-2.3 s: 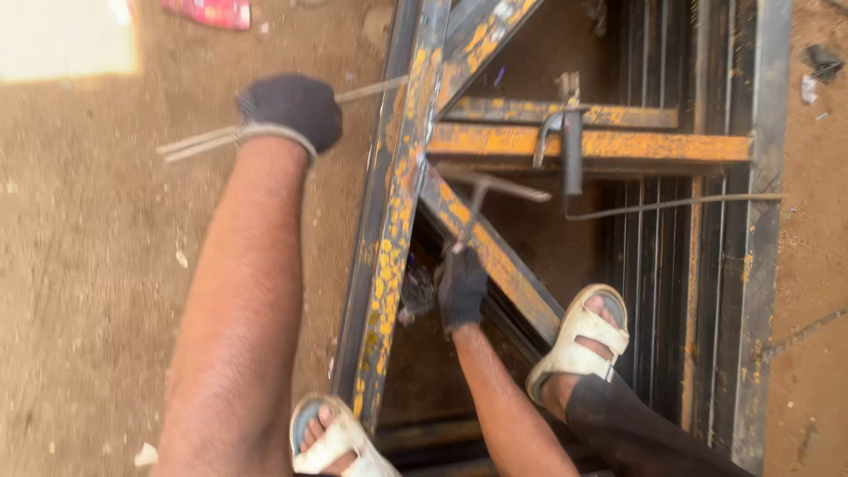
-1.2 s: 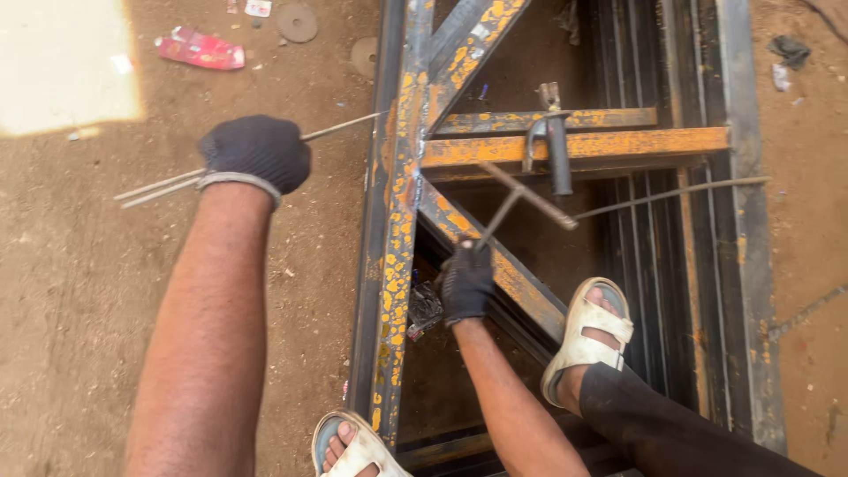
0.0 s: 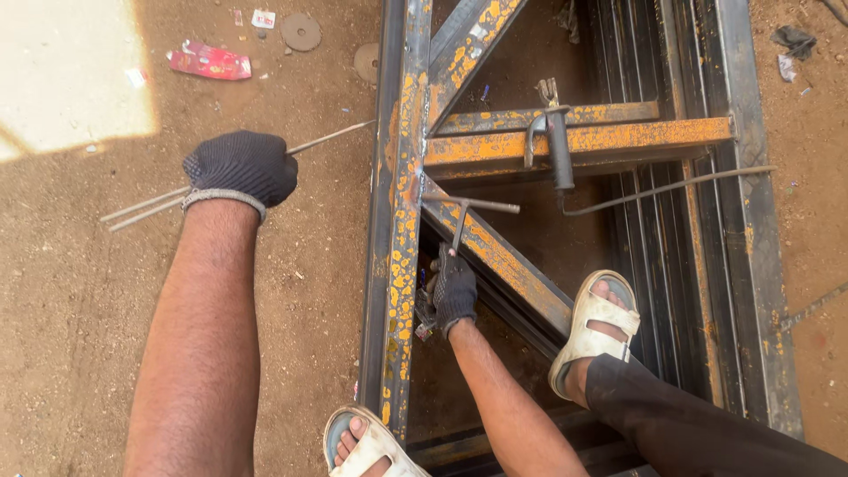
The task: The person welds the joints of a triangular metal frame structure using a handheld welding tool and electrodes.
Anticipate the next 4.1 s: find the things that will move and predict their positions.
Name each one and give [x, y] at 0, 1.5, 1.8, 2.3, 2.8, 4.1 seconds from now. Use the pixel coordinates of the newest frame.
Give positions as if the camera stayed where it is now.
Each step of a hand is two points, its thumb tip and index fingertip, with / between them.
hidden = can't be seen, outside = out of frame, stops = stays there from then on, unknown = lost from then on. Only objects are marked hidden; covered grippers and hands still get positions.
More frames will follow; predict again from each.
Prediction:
bunch of welding electrodes: [238, 172] [214, 179] [214, 192] [221, 170] [222, 183] [234, 175]
T-shaped metal chipping hammer: [458, 231] [465, 202] [472, 221] [501, 222] [470, 226] [484, 213]
left hand: [287, 163]/[271, 169] [260, 175]/[249, 183] [258, 182]/[249, 182] [265, 159]/[252, 165] [270, 162]/[259, 166] [275, 164]/[267, 166]
right hand: [451, 249]/[435, 267] [461, 236]/[450, 257] [466, 245]/[454, 268] [475, 243]/[465, 252] [460, 246]/[454, 254] [468, 235]/[461, 247]

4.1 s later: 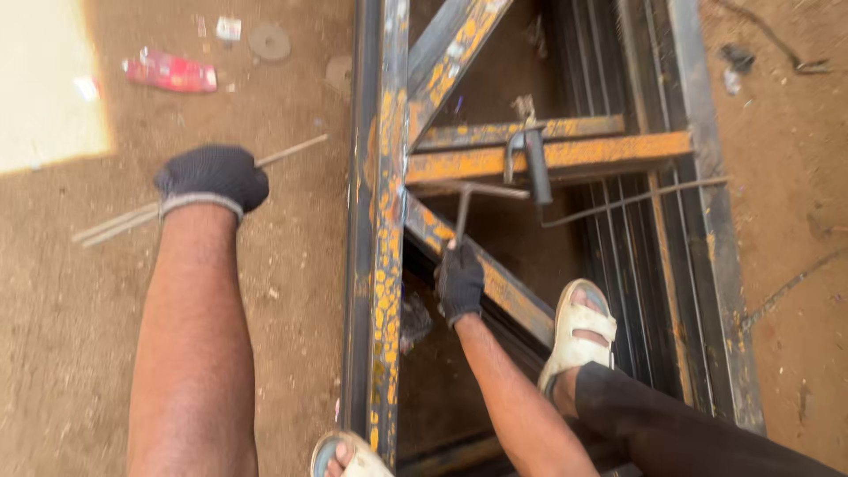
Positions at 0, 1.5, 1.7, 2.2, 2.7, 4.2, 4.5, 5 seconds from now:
bunch of welding electrodes: [201, 187] [212, 177] [205, 179] [208, 182] [225, 172] [183, 174] [176, 176] [192, 169]
T-shaped metal chipping hammer: [462, 217] [453, 240] [443, 235] [435, 244] [434, 233] [435, 214] [436, 242] [466, 209]
left hand: [246, 174]/[237, 176] [254, 156]/[245, 153] [254, 160]/[247, 158] [257, 162]/[247, 163] [250, 165]/[247, 161] [229, 162]/[216, 166] [228, 159]/[214, 163] [244, 160]/[227, 168]
right hand: [448, 241]/[441, 252] [436, 259]/[436, 265] [433, 255]/[437, 261] [424, 261]/[429, 264] [428, 254]/[427, 267] [429, 236]/[427, 248] [430, 260]/[427, 268] [458, 235]/[439, 243]

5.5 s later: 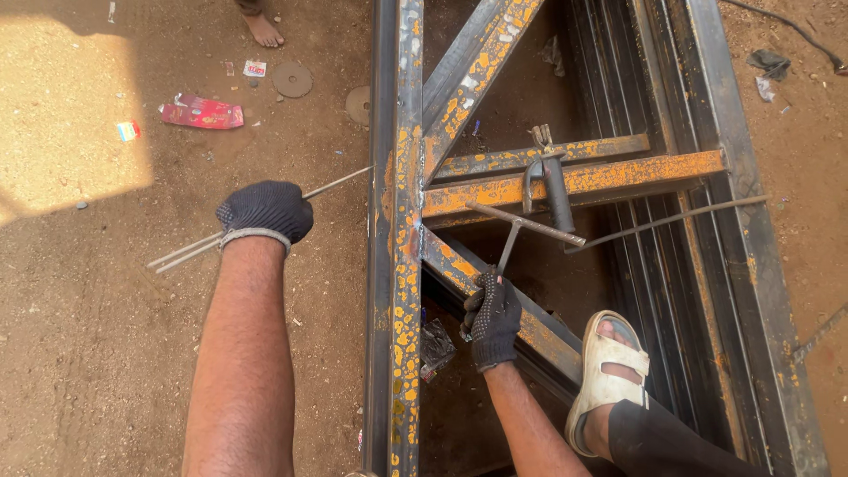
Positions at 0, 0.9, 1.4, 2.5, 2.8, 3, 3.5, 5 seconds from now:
bunch of welding electrodes: [260, 217] [277, 230] [275, 235] [425, 203] [385, 177] [298, 160] [289, 187] [266, 224]
T-shaped metal chipping hammer: [507, 250] [452, 261] [454, 268] [438, 230] [396, 197] [306, 181] [298, 195] [291, 223]
welding electrode holder with cable: [555, 187] [555, 187] [555, 187] [555, 187] [555, 187] [555, 182] [540, 183] [577, 64]
left hand: [302, 207]/[289, 212] [311, 223]/[299, 224] [315, 227]/[301, 228] [453, 218]/[437, 223] [403, 190]/[399, 195] [325, 175]/[313, 180] [312, 192]/[301, 194] [307, 231]/[300, 220]
right hand: [499, 272]/[481, 281] [447, 291]/[440, 289] [447, 297]/[438, 302] [419, 266]/[429, 244] [456, 227]/[461, 211] [528, 185]/[549, 186] [523, 212]/[543, 208] [543, 134]/[563, 123]

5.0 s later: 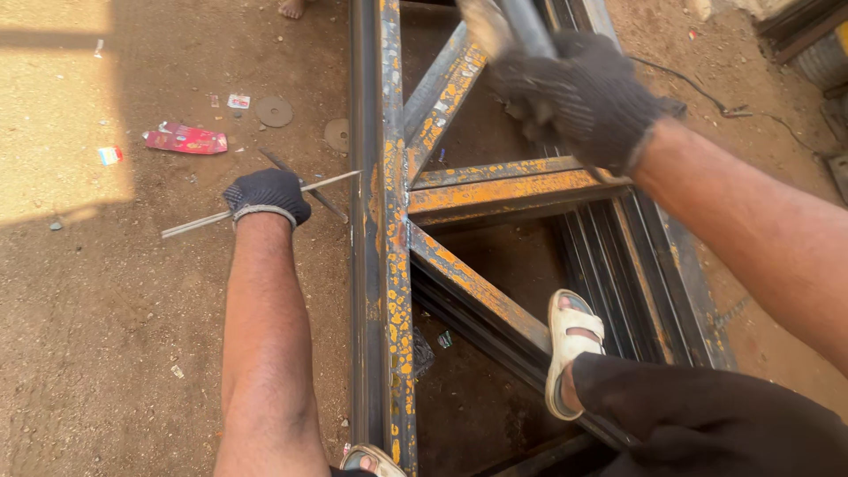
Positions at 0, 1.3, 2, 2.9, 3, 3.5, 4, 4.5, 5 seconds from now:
bunch of welding electrodes: [261, 203] [199, 232] [170, 261] stops
T-shaped metal chipping hammer: [284, 203] [227, 222] [203, 250] stops
welding electrode holder with cable: [521, 27] [427, 176] [438, 179] [428, 171] stops
left hand: [300, 208]/[291, 202] [233, 229]/[230, 228] [208, 255]/[205, 252] [214, 256]/[211, 253] stops
right hand: [503, 77]/[513, 82] [436, 211]/[445, 189] [438, 205]/[449, 186] stops

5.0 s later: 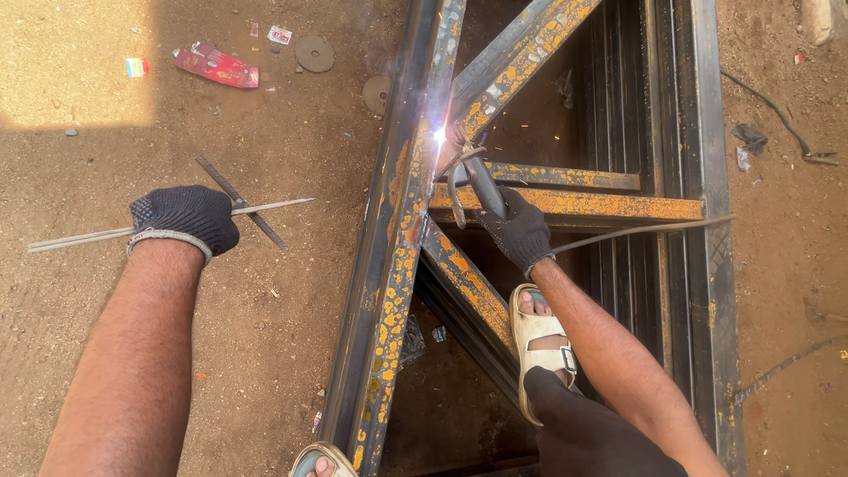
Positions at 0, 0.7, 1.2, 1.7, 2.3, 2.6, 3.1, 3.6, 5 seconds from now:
bunch of welding electrodes: [171, 225] [167, 223] [171, 222] [177, 221] [196, 217] [196, 219] [193, 220] [196, 221] [196, 213]
T-shaped metal chipping hammer: [215, 219] [213, 218] [216, 216] [221, 216] [240, 211] stops
left hand: [221, 232]/[218, 224] [221, 230]/[217, 220] [222, 227]/[218, 219] [226, 226]/[221, 217] [244, 218]/[238, 212] [247, 219]/[240, 214] [247, 221]/[240, 214] [247, 221]/[239, 216] [245, 216]/[237, 209]

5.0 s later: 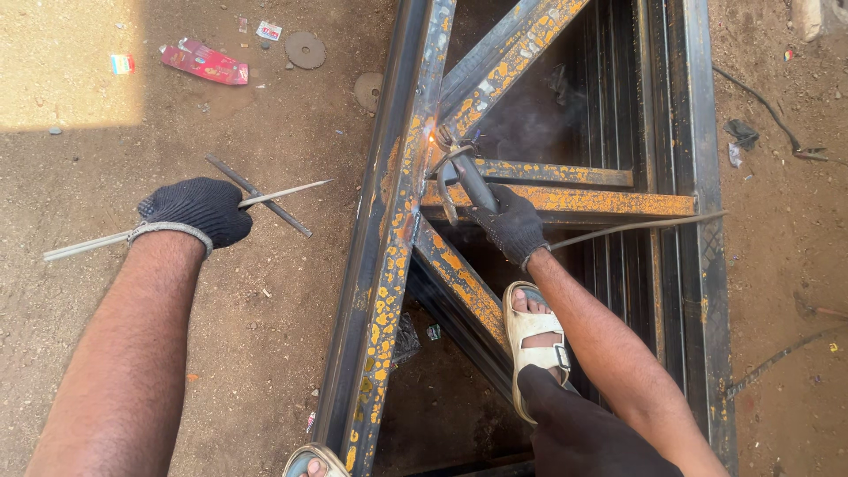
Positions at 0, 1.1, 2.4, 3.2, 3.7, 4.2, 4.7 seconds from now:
bunch of welding electrodes: [188, 219] [182, 226] [278, 214] stops
T-shaped metal chipping hammer: [233, 212] [226, 219] [307, 209] stops
left hand: [238, 220]/[231, 213] [233, 225]/[228, 219] [320, 220]/[309, 211] stops

